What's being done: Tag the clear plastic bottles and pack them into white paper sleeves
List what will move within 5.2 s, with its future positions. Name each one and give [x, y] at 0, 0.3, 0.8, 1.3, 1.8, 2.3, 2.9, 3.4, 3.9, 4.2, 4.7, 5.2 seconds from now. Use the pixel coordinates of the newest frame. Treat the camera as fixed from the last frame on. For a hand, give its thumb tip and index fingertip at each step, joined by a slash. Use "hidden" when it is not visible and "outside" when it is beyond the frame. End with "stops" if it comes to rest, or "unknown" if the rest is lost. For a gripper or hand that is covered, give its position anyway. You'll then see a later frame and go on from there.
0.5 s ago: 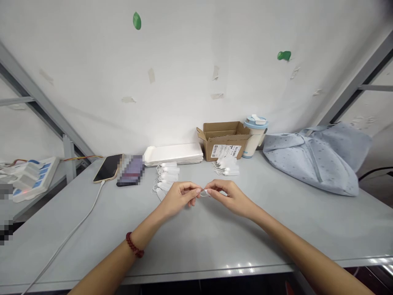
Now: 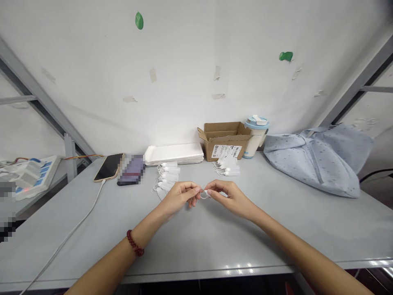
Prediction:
small clear plastic bottle with white cap: [212, 193] [211, 194] [212, 194] [211, 194] [211, 195] [211, 193] [211, 190] [211, 190] [212, 188] [215, 184] [212, 189] [211, 190]
right hand: [208, 191]/[204, 195] [208, 191]/[204, 195] [208, 192]/[204, 195] [208, 192]/[205, 195] [207, 195]/[206, 198] [207, 192]/[206, 194] [210, 189]/[207, 191] [209, 190]/[207, 192] [210, 189]/[208, 190] [212, 185]/[210, 186] [209, 190]/[207, 190] [208, 192]/[207, 192]

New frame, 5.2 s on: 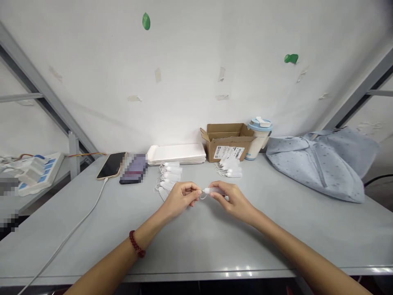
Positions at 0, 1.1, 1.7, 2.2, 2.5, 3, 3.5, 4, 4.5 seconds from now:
small clear plastic bottle with white cap: [213, 191] [172, 172] hidden hidden hidden hidden hidden hidden hidden
small clear plastic bottle with white cap: [235, 174] [234, 173] [238, 178] [232, 185] [219, 193] stops
left hand: [203, 191]/[202, 197] [160, 168]/[158, 171] [184, 175]/[185, 177] [199, 193]/[202, 196] [204, 192]/[204, 185] [204, 188]/[202, 194] [206, 192]/[210, 196] stops
right hand: [211, 193]/[209, 193] [234, 178]/[229, 172] [237, 179]/[232, 177] [230, 184]/[227, 185] [217, 195]/[216, 193] [217, 194]/[216, 192] [216, 196]/[216, 194] stops

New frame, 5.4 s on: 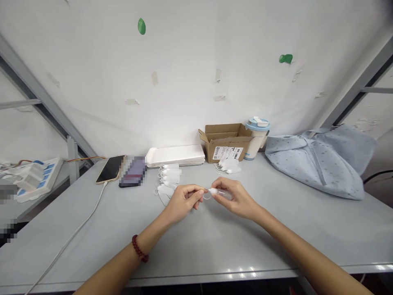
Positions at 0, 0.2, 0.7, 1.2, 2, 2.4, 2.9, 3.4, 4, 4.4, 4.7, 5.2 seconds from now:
small clear plastic bottle with white cap: [219, 193] [219, 193] [218, 193] [218, 193] [219, 194] [218, 194] [219, 194] [218, 196] [214, 189] stops
left hand: [205, 191]/[208, 196] [206, 190]/[209, 196] [205, 190]/[209, 196] [205, 189]/[209, 196] [205, 191]/[209, 198] [204, 190]/[209, 197] [204, 190]/[209, 197] [206, 192]/[206, 204] [202, 187]/[204, 194] [201, 187]/[199, 194] [201, 190]/[200, 197] [202, 191]/[201, 198]

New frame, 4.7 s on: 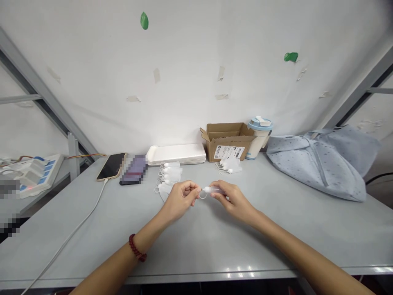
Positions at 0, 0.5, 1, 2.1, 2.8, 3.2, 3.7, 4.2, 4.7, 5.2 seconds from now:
small clear plastic bottle with white cap: [213, 189] [213, 190] [212, 190] [172, 172] hidden hidden hidden hidden hidden hidden
small clear plastic bottle with white cap: [235, 170] [235, 170] [235, 170] [234, 170] [234, 176] [229, 180] [220, 191] [219, 191] [215, 193] [214, 194]
left hand: [202, 189]/[200, 196] [202, 190]/[201, 197] [203, 190]/[202, 197] [160, 171]/[155, 180] [196, 187]/[194, 196] [197, 187]/[194, 196] [199, 186]/[200, 189] [200, 189]/[200, 191] stops
right hand: [212, 192]/[208, 192] [211, 194]/[209, 193] [210, 194]/[208, 191] [233, 173]/[230, 166] [233, 179]/[230, 176] [225, 181]/[223, 180] [214, 188]/[212, 189] [214, 189]/[212, 190] [211, 192]/[209, 192] [210, 193]/[208, 194]

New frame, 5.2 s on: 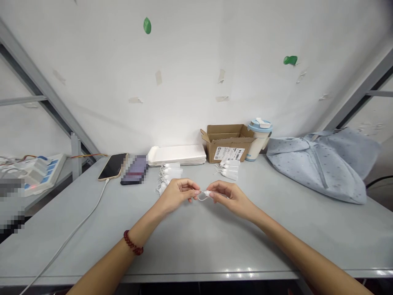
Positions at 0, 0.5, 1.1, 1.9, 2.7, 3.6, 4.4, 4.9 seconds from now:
small clear plastic bottle with white cap: [214, 194] [214, 194] [213, 198] [213, 200] [213, 195] [173, 174] stops
left hand: [201, 192]/[200, 191] [201, 192]/[199, 191] [202, 198]/[200, 199] [204, 202]/[203, 202] [204, 193]/[202, 199] [165, 165]/[163, 171] [164, 172]/[161, 179] [167, 167]/[164, 175]
right hand: [210, 193]/[207, 194] [210, 193]/[208, 194] [208, 198]/[207, 200] [208, 202]/[204, 203] [209, 196]/[206, 195] [219, 182]/[217, 180] [229, 180]/[225, 176] [229, 180]/[225, 176]

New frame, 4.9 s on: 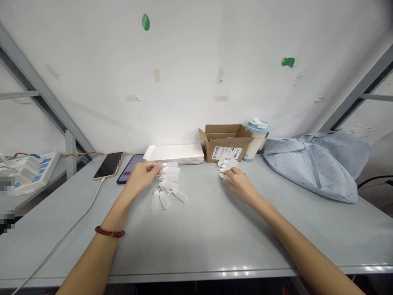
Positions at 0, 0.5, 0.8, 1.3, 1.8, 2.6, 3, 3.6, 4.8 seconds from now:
small clear plastic bottle with white cap: [228, 177] [224, 180] [216, 181] [209, 190] [210, 189] [210, 191] [211, 190] [212, 189] [212, 192]
left hand: [164, 166]/[162, 174] [185, 176]/[184, 183] [191, 181]/[191, 183] [195, 182]/[194, 190] [198, 187]/[198, 194] [200, 190]/[199, 197] [199, 189]/[199, 196] [199, 187]/[199, 194] [199, 192]/[199, 199]
right hand: [226, 180]/[223, 176] [222, 182]/[220, 179] [215, 181]/[213, 183] [211, 187]/[207, 192] [211, 186]/[205, 191] [210, 186]/[204, 192] [210, 185]/[205, 191] [212, 183]/[207, 189] [211, 188]/[206, 194]

